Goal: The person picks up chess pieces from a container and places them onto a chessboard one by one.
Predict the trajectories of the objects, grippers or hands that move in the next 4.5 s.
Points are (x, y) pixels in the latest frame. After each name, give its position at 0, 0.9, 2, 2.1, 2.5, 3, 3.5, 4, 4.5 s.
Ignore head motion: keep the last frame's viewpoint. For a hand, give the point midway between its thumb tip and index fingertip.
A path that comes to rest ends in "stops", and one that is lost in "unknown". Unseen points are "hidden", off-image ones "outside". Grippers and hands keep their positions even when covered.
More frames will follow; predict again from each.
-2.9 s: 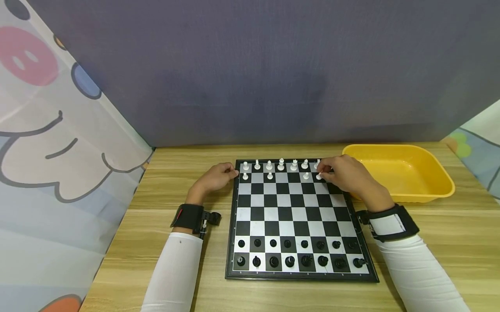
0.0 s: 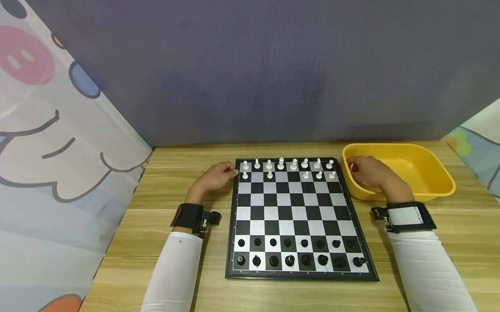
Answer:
white pawn: hidden (354, 160) (344, 152) (340, 155) (332, 157) (325, 160) (314, 163) (304, 168) (298, 172)
right hand: (354, 172) (355, 163) (348, 152) (347, 155) (339, 157) (329, 156) (319, 162) (307, 166) (299, 170)

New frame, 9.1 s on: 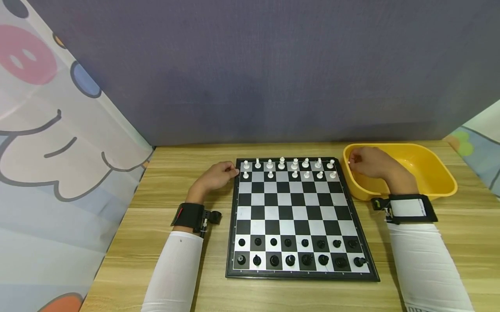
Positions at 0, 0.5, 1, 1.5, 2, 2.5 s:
white pawn: hidden (352, 153) (337, 156) (319, 157) (306, 160) (295, 164)
right hand: (356, 165) (356, 155) (342, 152) (324, 157) (311, 160) (298, 162)

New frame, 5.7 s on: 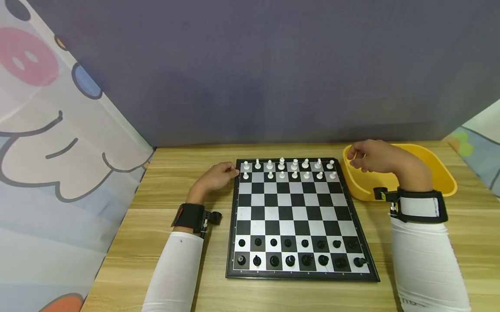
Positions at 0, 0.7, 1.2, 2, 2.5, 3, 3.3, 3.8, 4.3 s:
white pawn: hidden hidden hidden hidden hidden hidden (360, 160) (341, 155) (311, 162)

